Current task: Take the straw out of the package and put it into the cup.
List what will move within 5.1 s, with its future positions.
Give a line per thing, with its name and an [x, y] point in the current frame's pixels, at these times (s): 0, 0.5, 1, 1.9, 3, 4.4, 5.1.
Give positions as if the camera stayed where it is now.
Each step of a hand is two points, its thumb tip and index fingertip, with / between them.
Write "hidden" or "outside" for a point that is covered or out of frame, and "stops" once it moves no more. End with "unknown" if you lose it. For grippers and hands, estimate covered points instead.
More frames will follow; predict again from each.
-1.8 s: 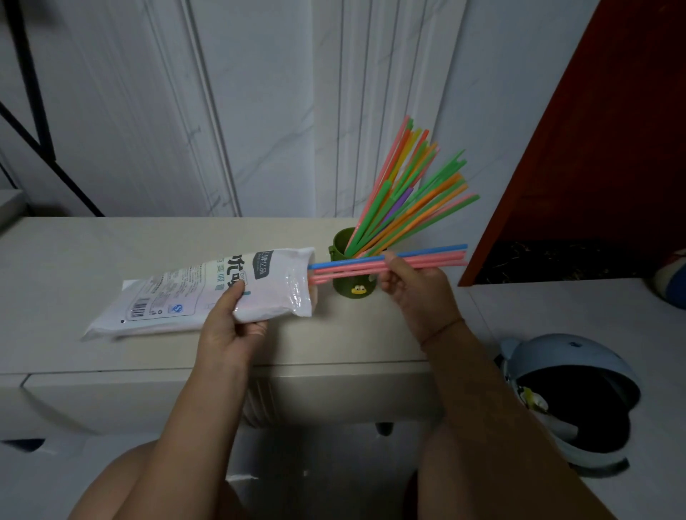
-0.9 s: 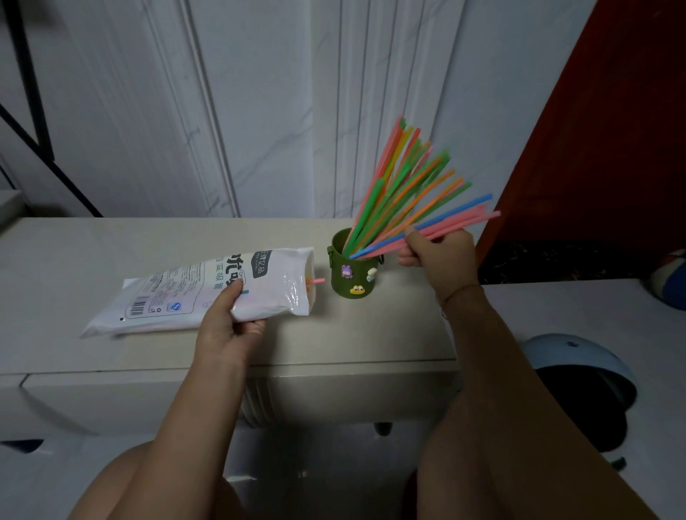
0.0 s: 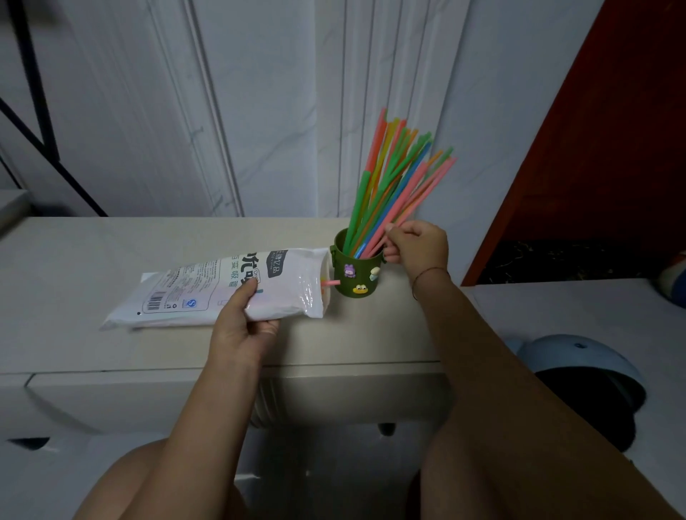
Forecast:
white plastic straw package: [225, 288] [227, 280] [222, 245] [219, 293] [224, 292] [230, 291] [214, 269]
bunch of yellow and orange straws: hidden hidden hidden [349, 278] [398, 260] [402, 213] [404, 217]
bunch of purple, pink and green straws: hidden hidden hidden [328, 296] [339, 302] [335, 295] [350, 305]
left hand: [265, 277]/[256, 270] [275, 274]/[265, 263] [296, 276]/[281, 251] [259, 283]/[253, 273] [269, 282]/[260, 274] [266, 280]/[258, 271] [279, 274]/[266, 257]
right hand: [387, 225]/[388, 236] [364, 274]/[345, 283] [350, 277]/[325, 271] [376, 259]/[374, 267] [375, 252]/[370, 253] [386, 230]/[384, 235] [351, 270]/[326, 278]

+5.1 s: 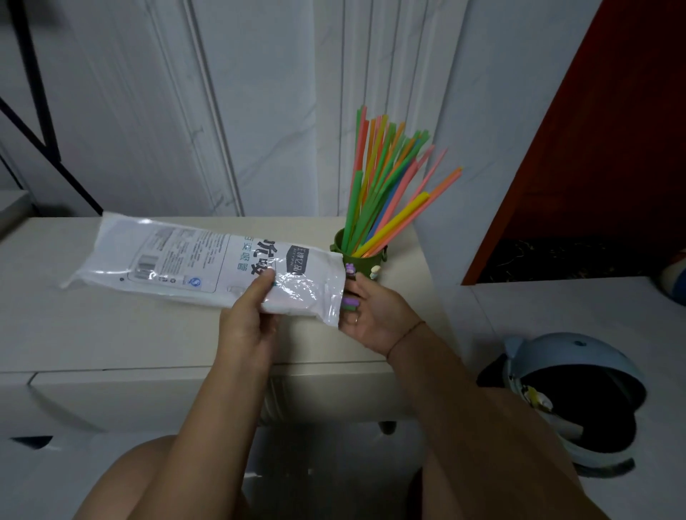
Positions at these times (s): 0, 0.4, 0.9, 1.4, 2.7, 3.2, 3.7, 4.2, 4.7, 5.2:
white plastic straw package: [214, 268] [208, 232] [211, 284] [229, 292] [213, 294] [225, 291] [225, 285] [216, 245] [215, 295] [214, 295]
bunch of purple, pink and green straws: [349, 303] [353, 314] [348, 274] [374, 268] [428, 206] [403, 216] stops
left hand: [279, 272]/[266, 256] [289, 268]/[271, 241] [263, 280]/[255, 272] [275, 285]/[270, 279] [258, 280]/[252, 278] [270, 281]/[265, 274] [278, 280]/[273, 272] [293, 283]/[279, 260] [265, 287]/[259, 282] [262, 283]/[256, 280]
right hand: [351, 269]/[326, 277] [339, 284]/[330, 291] [359, 266]/[360, 267] [353, 261]/[347, 260] [404, 210]/[399, 215] [378, 226]/[385, 232] [383, 260]/[379, 267] [345, 286]/[333, 288] [341, 287]/[332, 288] [333, 289]/[327, 291]

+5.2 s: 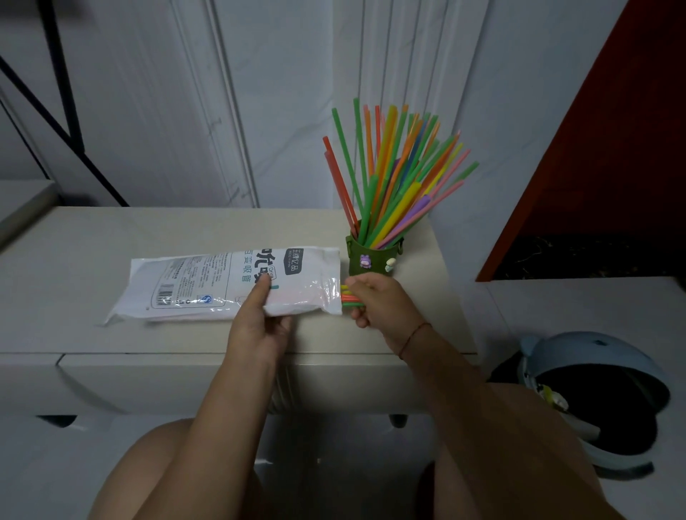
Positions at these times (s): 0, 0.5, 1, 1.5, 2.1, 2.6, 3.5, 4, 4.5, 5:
white plastic straw package: [232, 284] [239, 287] [228, 285] [227, 284] [209, 291] [210, 294] [231, 287] [244, 284] [246, 288] [238, 292]
bunch of yellow, red and green straws: [352, 297] [366, 273] [370, 266] [380, 263] [407, 254] [473, 190] [429, 207] stops
bunch of orange and green straws: hidden hidden hidden hidden [326, 258] [326, 266] [345, 271] [361, 288] [358, 298] [368, 287]
left hand: [279, 273]/[273, 270] [277, 273]/[271, 268] [274, 275]/[265, 269] [272, 274]/[263, 268] [254, 275]/[246, 271] [256, 277]/[248, 275] [275, 277]/[267, 270] [294, 278]/[287, 274] [291, 281]/[285, 276] [280, 285]/[272, 280]
right hand: [348, 281]/[342, 283] [373, 256]/[370, 260] [394, 248]/[393, 255] [392, 247]/[391, 252] [414, 240]/[411, 247] [462, 178]/[456, 191] [394, 251]/[405, 247] [357, 276]/[353, 275] [354, 282]/[348, 286] [389, 265]/[388, 267]

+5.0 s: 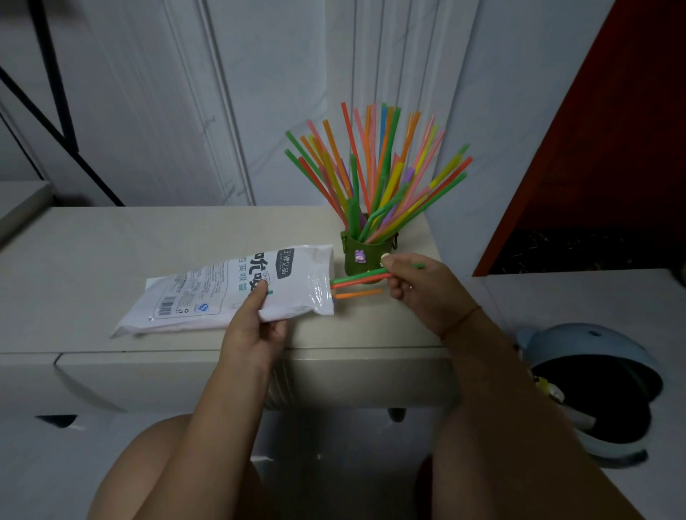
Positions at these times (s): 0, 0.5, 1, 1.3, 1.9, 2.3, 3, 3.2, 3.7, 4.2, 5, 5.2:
white plastic straw package: [234, 288] [235, 287] [251, 288] [218, 292] [234, 286] [224, 277] [212, 252] [214, 238] [202, 186] [203, 192] [206, 200] [195, 213]
bunch of orange and green straws: [362, 281] [367, 280] [407, 266] [463, 220] [429, 199] stops
bunch of thick pink and blue straws: hidden hidden hidden hidden hidden hidden [352, 320] [356, 313] [344, 304] stops
left hand: [275, 281]/[267, 276] [276, 279]/[267, 276] [292, 280]/[283, 276] [261, 279]/[251, 276] [272, 274]/[265, 271] [276, 270]/[266, 262] [272, 274]/[259, 257] [275, 266]/[263, 250] [230, 230]/[238, 208] [207, 238]/[210, 217] [196, 224]/[217, 211] [177, 232]/[207, 221]
right hand: [384, 259]/[383, 261] [374, 270]/[371, 270] [360, 267]/[352, 266] [437, 211]/[436, 215] [390, 223]/[390, 224] [379, 262]/[381, 269] [338, 290]/[329, 295] [336, 289]/[328, 295] [339, 283]/[323, 285] [331, 283]/[317, 284] [333, 281]/[325, 285] [336, 289]/[325, 292]

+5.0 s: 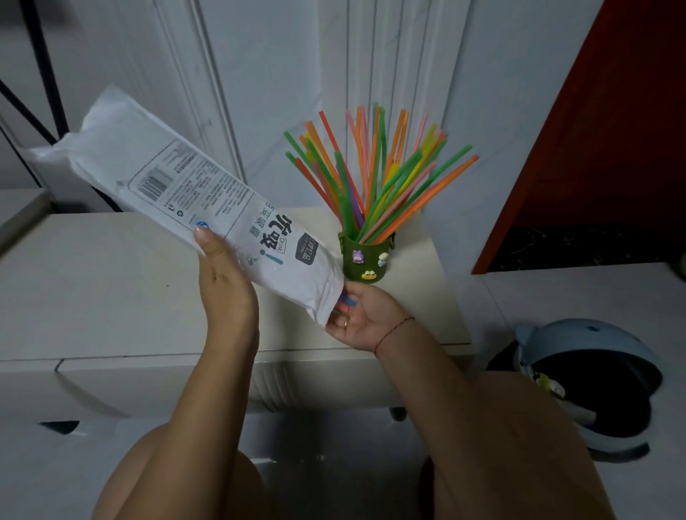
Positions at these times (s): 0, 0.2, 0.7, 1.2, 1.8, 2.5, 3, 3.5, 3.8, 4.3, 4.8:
white plastic straw package: [204, 204] [192, 217] [225, 266] [237, 282] [255, 283] [228, 289] [226, 293] [235, 289] [248, 291] [266, 296] [312, 264]
bunch of thick pink and blue straws: [345, 305] [344, 303] [359, 270] [377, 264] [369, 265] [390, 250] [439, 184] [409, 196] [392, 208] [400, 212] [419, 204]
left hand: [194, 228]/[215, 215] [175, 236]/[205, 224] [246, 267]/[238, 261] [259, 278]/[251, 276] [281, 283]/[272, 276] [264, 286]/[253, 282] [260, 288]/[248, 283] [264, 286]/[253, 280] [272, 290]/[264, 283] [282, 297]/[274, 289] [285, 270]/[301, 255]
right hand: [332, 282]/[323, 286] [335, 289]/[324, 293] [368, 260]/[369, 260] [368, 254]/[360, 254] [353, 257]/[345, 258] [379, 242]/[371, 247] [438, 174]/[433, 181] [391, 202]/[393, 203] [366, 231]/[376, 222] [381, 236]/[398, 234] [317, 280]/[310, 233]

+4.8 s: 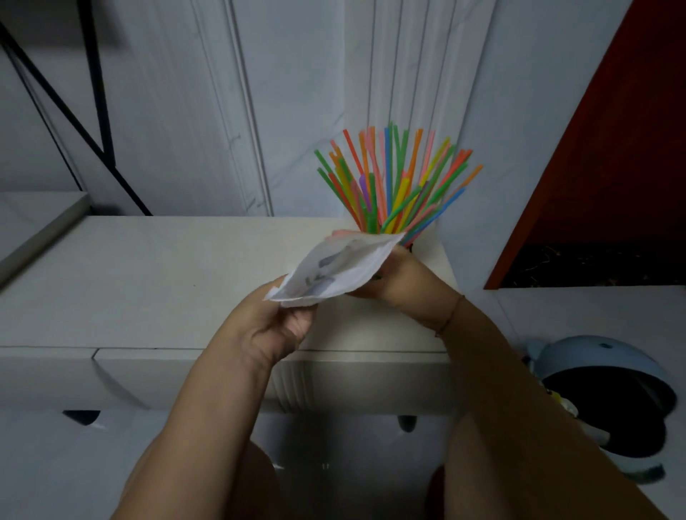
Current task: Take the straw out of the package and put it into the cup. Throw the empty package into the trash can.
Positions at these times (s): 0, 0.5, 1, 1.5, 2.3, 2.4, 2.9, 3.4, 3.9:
white plastic straw package: [334, 268] [352, 266] [351, 272] [393, 331] [423, 287] [449, 285] [618, 355] [636, 452] [601, 407]
left hand: [309, 273]/[324, 259] [326, 262]/[333, 266] [320, 287]/[327, 294] [300, 273]/[313, 261] [404, 292]/[399, 274] [431, 306]/[429, 290] [558, 311]/[553, 308] [580, 341]/[573, 337] [558, 340]/[555, 337]
right hand: [338, 283]/[333, 239] [372, 215]/[358, 212] [379, 269]/[367, 260] [403, 268]/[391, 264] [449, 278]/[438, 266] [478, 274]/[468, 269] [649, 362]/[643, 354] [660, 457]/[656, 457] [621, 410]/[613, 416]

